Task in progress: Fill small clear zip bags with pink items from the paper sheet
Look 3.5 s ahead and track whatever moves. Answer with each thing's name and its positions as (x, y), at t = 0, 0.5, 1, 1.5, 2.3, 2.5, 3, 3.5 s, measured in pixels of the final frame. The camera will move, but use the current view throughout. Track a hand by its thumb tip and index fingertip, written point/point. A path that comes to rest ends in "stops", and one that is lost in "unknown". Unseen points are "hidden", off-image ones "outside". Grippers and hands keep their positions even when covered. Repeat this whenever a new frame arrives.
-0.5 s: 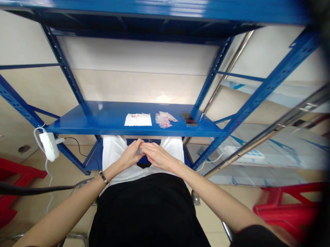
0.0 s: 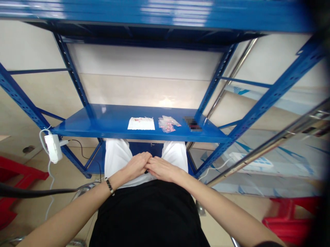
small clear zip bag: (142, 152) (141, 149) (140, 147) (133, 145) (131, 141) (131, 142) (134, 146) (128, 139)
tiny pink item: hidden hidden hidden (136, 119) (132, 137) hidden hidden hidden
tiny pink item: hidden hidden hidden hidden hidden hidden (137, 119) (131, 115)
left hand: (146, 164)/(151, 161) (147, 165)/(149, 161) (146, 150)/(142, 150) (144, 143)/(140, 147) (141, 142)/(139, 141) (140, 141)/(139, 141) (143, 146)/(140, 146) (138, 136)/(135, 139)
right hand: (149, 171)/(145, 170) (148, 170)/(145, 171) (145, 139)/(143, 142) (140, 120)/(139, 120) (133, 137)/(133, 138) (134, 132)/(133, 134) (143, 117)/(141, 118) (131, 115)/(132, 116)

